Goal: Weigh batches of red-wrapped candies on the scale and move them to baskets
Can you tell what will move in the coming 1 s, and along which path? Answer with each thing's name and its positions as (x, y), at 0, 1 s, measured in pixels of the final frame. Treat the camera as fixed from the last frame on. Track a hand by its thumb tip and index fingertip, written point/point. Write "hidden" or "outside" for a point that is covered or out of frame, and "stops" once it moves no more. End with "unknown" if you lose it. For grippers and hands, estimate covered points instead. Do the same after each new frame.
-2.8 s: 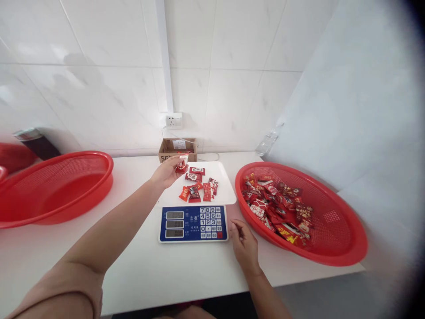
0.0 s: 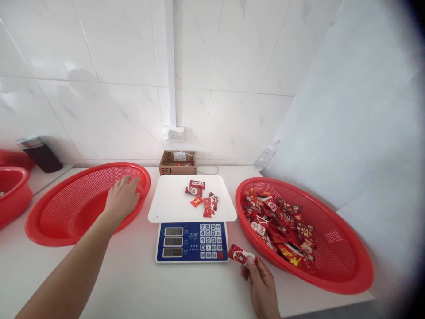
bunch of small red candies: (205, 205) (145, 185)

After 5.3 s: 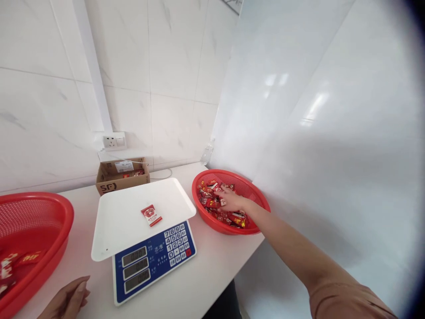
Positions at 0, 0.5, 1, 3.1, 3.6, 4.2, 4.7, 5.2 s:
bunch of red, white and orange candy packets: hidden (210, 204) (211, 185) (166, 201) stops
bunch of long red and white candy packets: hidden hidden hidden hidden (227, 216) (229, 204) (196, 191) (149, 222)
right hand: (219, 212)/(213, 194) (215, 214)/(210, 209) (213, 179)/(212, 178) (234, 201)/(226, 190) (227, 228)/(229, 209) (231, 207)/(229, 203) (201, 188)/(199, 185) (159, 192)/(154, 188)

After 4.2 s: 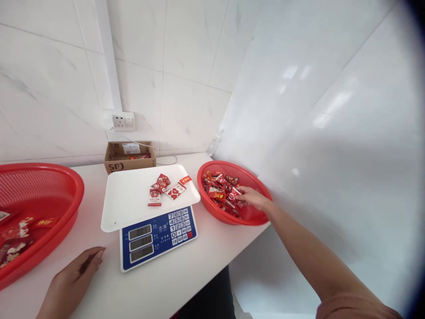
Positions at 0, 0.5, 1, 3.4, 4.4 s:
bunch of long red and white candy packets: (234, 194) (204, 177) (157, 202) stops
right hand: (234, 197)/(232, 193) (207, 176)/(206, 173) (166, 175)/(161, 171) unknown

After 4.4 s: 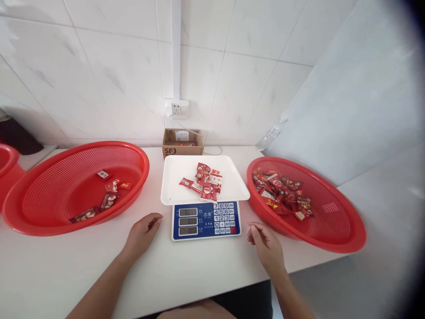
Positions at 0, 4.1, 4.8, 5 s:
red plastic mesh basket: (78, 186) (22, 192) outside outside
bunch of long red and white candy packets: (207, 191) (207, 191) (212, 186) (213, 177)
left hand: (160, 220)/(161, 219) (80, 161)/(76, 153) (221, 188)/(217, 180) (211, 172)/(208, 174)

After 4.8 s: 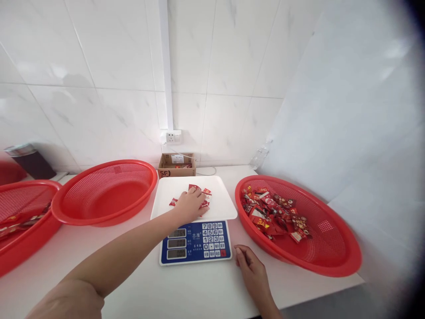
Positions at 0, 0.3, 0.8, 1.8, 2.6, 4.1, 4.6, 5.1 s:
bunch of red, white and orange candy packets: (201, 191) (201, 191) (201, 191) (206, 194) (201, 182) hidden (128, 199) (128, 199)
bunch of long red and white candy packets: (196, 205) (192, 196) (99, 209) stops
left hand: (209, 208)/(206, 199) (198, 192)/(197, 194) (153, 185)/(150, 178) (209, 188)/(204, 180) (203, 187)/(201, 182) unknown
right hand: (237, 250)/(233, 250) (237, 249)/(233, 251) (237, 249)/(233, 251) (238, 249)/(233, 251) (237, 249)/(232, 253) (240, 258)/(233, 255) (263, 225)/(258, 208) unknown

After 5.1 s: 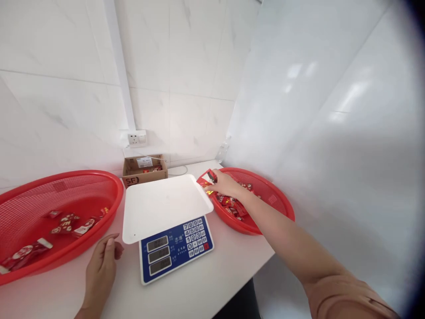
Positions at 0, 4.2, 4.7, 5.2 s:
bunch of dark red candies: hidden (252, 209) (178, 201) (170, 216)
left hand: (114, 239)/(119, 237) (123, 238)/(125, 246) stops

